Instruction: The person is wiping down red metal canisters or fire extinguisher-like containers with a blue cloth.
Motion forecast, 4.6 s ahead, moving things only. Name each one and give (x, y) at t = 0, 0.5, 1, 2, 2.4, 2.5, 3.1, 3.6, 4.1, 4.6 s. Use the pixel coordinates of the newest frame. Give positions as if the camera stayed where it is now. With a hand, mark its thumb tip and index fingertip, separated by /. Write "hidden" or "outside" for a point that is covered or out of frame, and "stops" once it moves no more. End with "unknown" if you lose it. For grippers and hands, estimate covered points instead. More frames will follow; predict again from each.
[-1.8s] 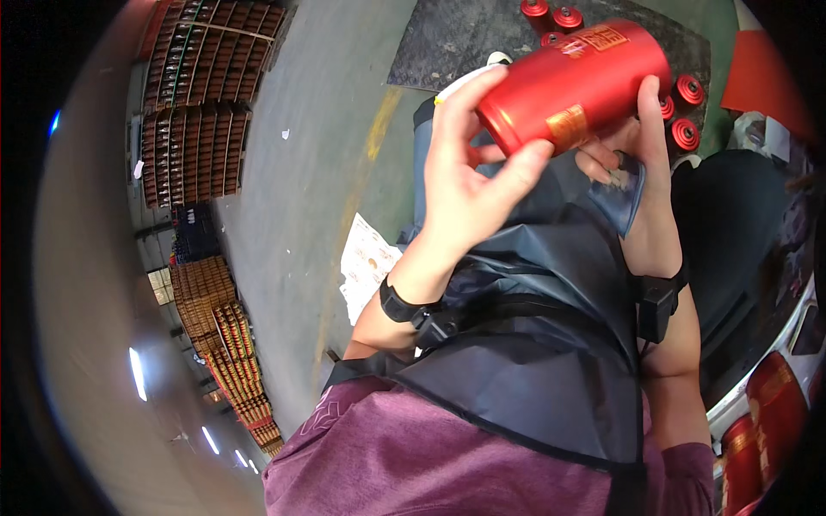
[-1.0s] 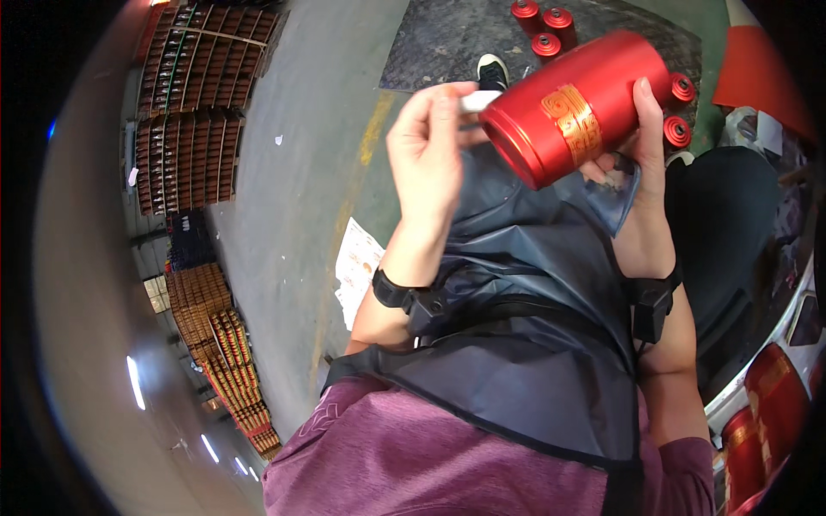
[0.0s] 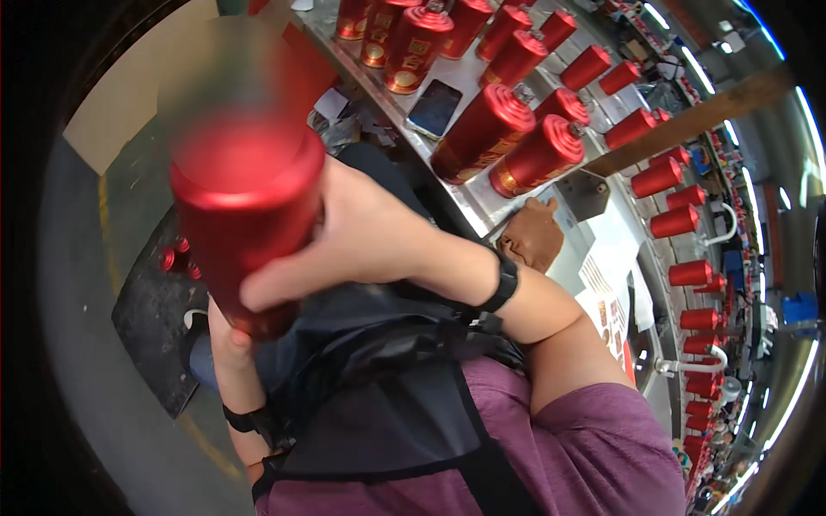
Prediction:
red canister with gold lettering: (248, 213) (528, 263) (590, 200) (581, 212) (581, 212) (581, 212) hidden hidden hidden hidden
red canister with gold lettering: hidden (269, 245) (269, 245) (269, 245) (269, 245) (269, 245) (278, 243) (167, 234) (161, 190) (158, 178)
small blue cloth: hidden hidden hidden hidden hidden hidden hidden hidden (245, 142) (229, 160)
left hand: (237, 347)/(257, 251) (343, 254)/(370, 253) (262, 217)/(276, 211) (195, 227)/(208, 220) (138, 258)/(146, 243) (126, 284)/(132, 275) (139, 298)/(147, 288) (168, 252)/(141, 249) (170, 222)/(134, 213) (189, 203)/(136, 198)
right hand: (260, 306)/(245, 161) (549, 316)/(587, 186) (589, 202)/(622, 179) (576, 62)/(583, 40) (214, 210)/(209, 183) (225, 240)/(227, 214) (280, 238)/(279, 222) (186, 178)/(183, 172) (210, 88)/(206, 117) (190, 112)/(188, 115)

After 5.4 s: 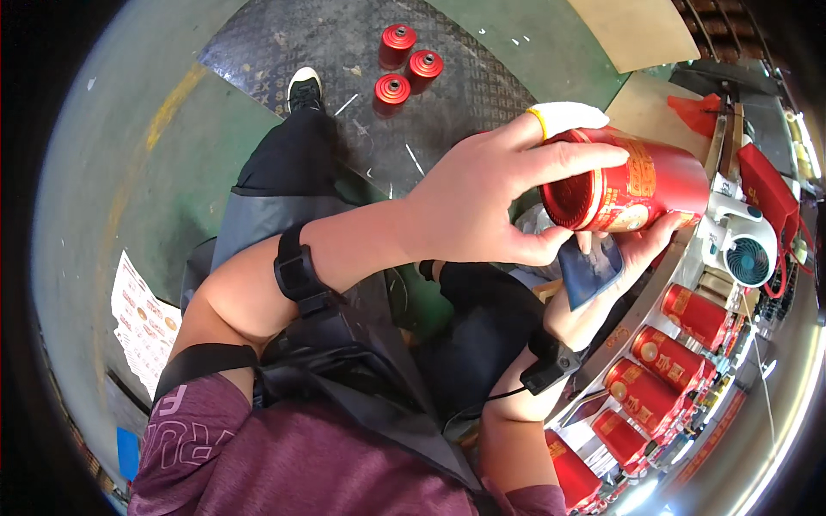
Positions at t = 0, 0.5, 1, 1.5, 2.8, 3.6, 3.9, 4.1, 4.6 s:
red canister with gold lettering: (626, 183) (622, 187) (614, 183) (611, 177) (607, 169) (616, 179) (610, 176) (606, 173) (616, 177)
small blue cloth: (590, 268) (588, 264) (587, 260) (586, 254) (587, 252) (598, 260) (593, 253) (591, 251) (601, 257)
left hand: (555, 227)/(620, 161) (552, 216)/(584, 125) (550, 197)/(574, 127) (548, 194)/(558, 123) (550, 162)/(561, 132) (544, 151)/(569, 168) (555, 182)/(567, 141) (546, 202)/(560, 128) (549, 169)/(566, 161)
right hand: (686, 227)/(645, 172) (675, 207)/(652, 180) (671, 194)/(641, 180) (665, 190)/(638, 174) (676, 188)/(639, 169) (693, 219)/(655, 168) (681, 199)/(649, 167) (677, 195)/(648, 167) (687, 218)/(648, 168)

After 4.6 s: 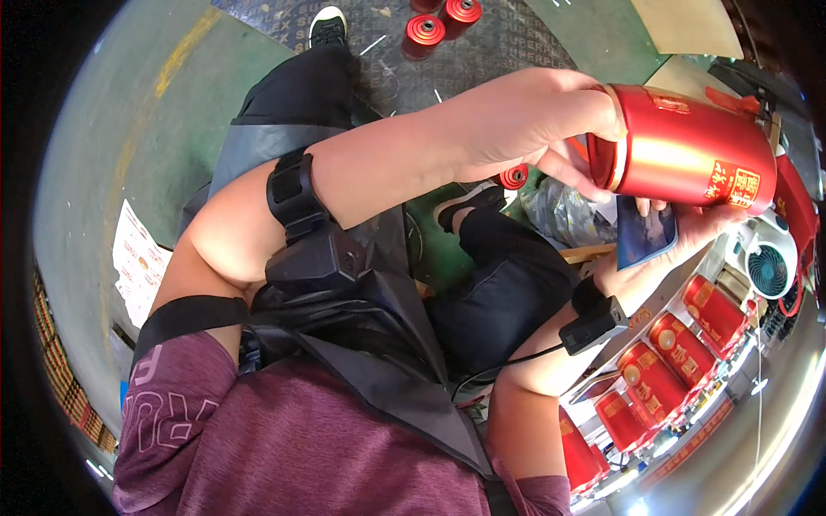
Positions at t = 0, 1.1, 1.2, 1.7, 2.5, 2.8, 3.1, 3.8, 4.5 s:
left hand: (617, 121)/(628, 120) (617, 129)/(625, 118) (616, 124)/(624, 124) (620, 139)/(625, 145) (617, 152)/(623, 130) (615, 152)/(622, 133) (617, 148)/(623, 134) (616, 146)/(621, 136) (619, 139)/(623, 104)
right hand: (740, 209)/(701, 149) (751, 212)/(712, 159) (748, 214)/(708, 158) (751, 201)/(720, 149) (748, 192)/(720, 152) (751, 194)/(720, 150) (748, 192)/(719, 149) (746, 191)/(714, 147) (741, 188)/(710, 153)

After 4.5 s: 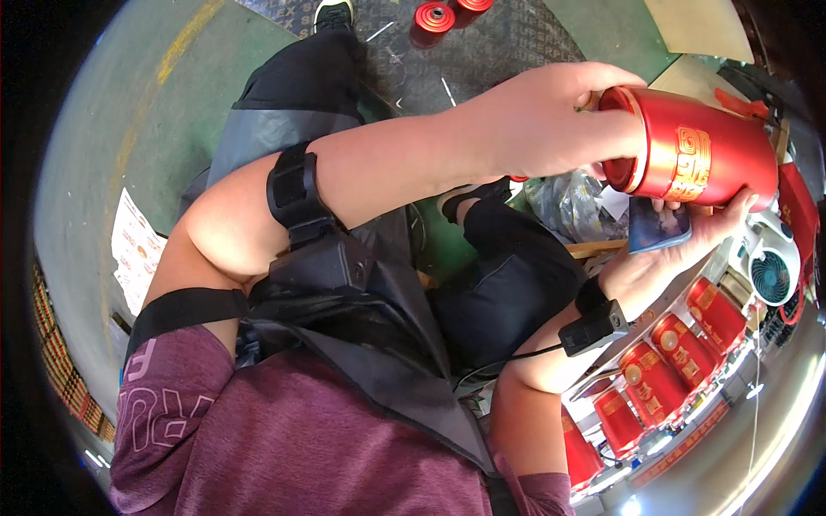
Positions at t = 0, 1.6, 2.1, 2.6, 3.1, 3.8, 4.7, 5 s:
red canister with gold lettering: (689, 147) (703, 158) (700, 155) (697, 152) (698, 154) (695, 146) (694, 146) (679, 132)
small blue cloth: (658, 224) (660, 233) (658, 230) (657, 228) (657, 229) (654, 225) (647, 233) (636, 219)
left hand: (638, 137)/(640, 101) (642, 162)/(652, 99) (634, 158)/(652, 96) (629, 154)/(654, 91) (632, 154)/(656, 91) (622, 136)/(642, 87) (622, 95)/(636, 100) (629, 149)/(631, 75)
right hand: (756, 196)/(724, 157) (762, 226)/(742, 159) (761, 221)/(741, 158) (762, 220)/(739, 157) (761, 219)/(740, 157) (756, 209)/(728, 153) (744, 203)/(702, 149) (733, 171)/(699, 145)

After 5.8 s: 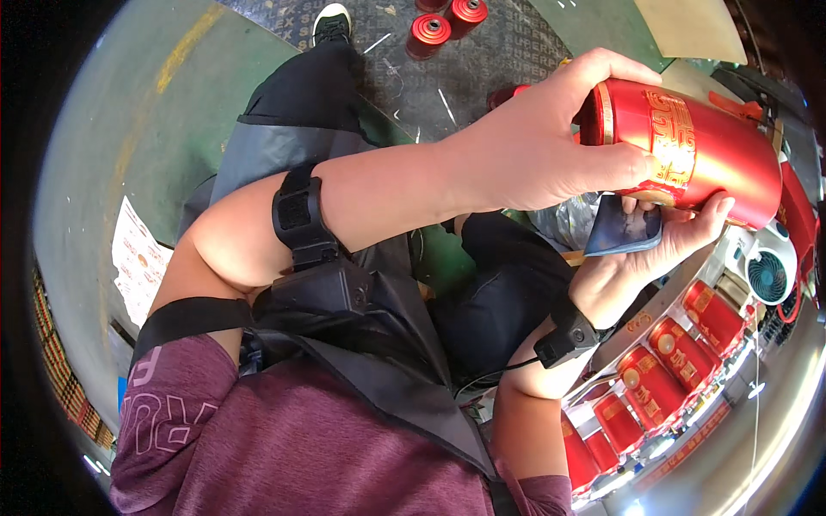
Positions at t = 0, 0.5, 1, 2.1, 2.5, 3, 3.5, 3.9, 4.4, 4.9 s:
red canister with gold lettering: (681, 151) (683, 151) (680, 146) (682, 146) (691, 164) (706, 177) (713, 191) (711, 190) (691, 158) (698, 174)
small blue cloth: (623, 227) (617, 231) (622, 224) (623, 228) (623, 246) (640, 253) (643, 260) (643, 257) (637, 233) (642, 257)
left hand: (655, 172)/(647, 93) (653, 186)/(647, 94) (653, 161)/(651, 91) (651, 172)/(648, 89) (648, 217)/(660, 99) (651, 188)/(664, 97) (649, 215)/(665, 112) (648, 193)/(661, 114) (644, 160)/(647, 124) (640, 132)/(655, 160)
right hand: (734, 202)/(697, 152) (734, 212)/(700, 144) (739, 203)/(693, 146) (737, 205)/(701, 143) (735, 241)/(701, 150) (739, 278)/(720, 156) (736, 299)/(729, 160) (741, 293)/(731, 161) (755, 225)/(726, 157) (740, 241)/(717, 172)

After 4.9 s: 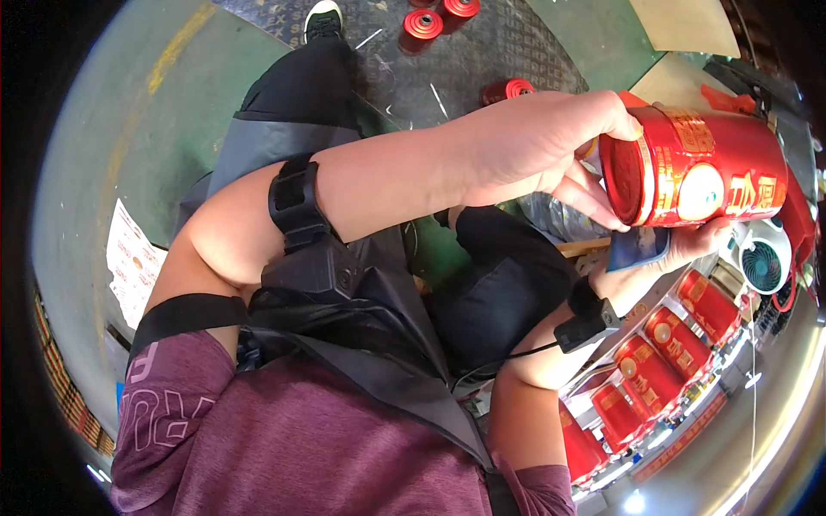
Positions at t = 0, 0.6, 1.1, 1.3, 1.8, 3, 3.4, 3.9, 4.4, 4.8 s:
red canister with gold lettering: (692, 165) (684, 146) (680, 146) (679, 145) (690, 166) (682, 158) (669, 148) (659, 143) (667, 149) (675, 152)
small blue cloth: (638, 246) (631, 225) (628, 224) (627, 222) (639, 244) (635, 233) (632, 223) (631, 219) (636, 222) (634, 232)
left hand: (635, 124)/(649, 151) (629, 146)/(630, 101) (624, 162)/(636, 108) (621, 156)/(630, 106) (621, 146)/(636, 143) (617, 168)/(636, 113) (614, 160)/(627, 114) (611, 158)/(622, 118) (612, 181)/(611, 108) (629, 154)/(636, 116)
right hand: (735, 230)/(711, 163) (728, 187)/(701, 149) (724, 183)/(696, 151) (721, 179)/(687, 147) (740, 225)/(715, 155) (734, 198)/(710, 147) (725, 168)/(690, 143) (720, 162)/(687, 145) (720, 157)/(685, 145) (732, 198)/(683, 148)

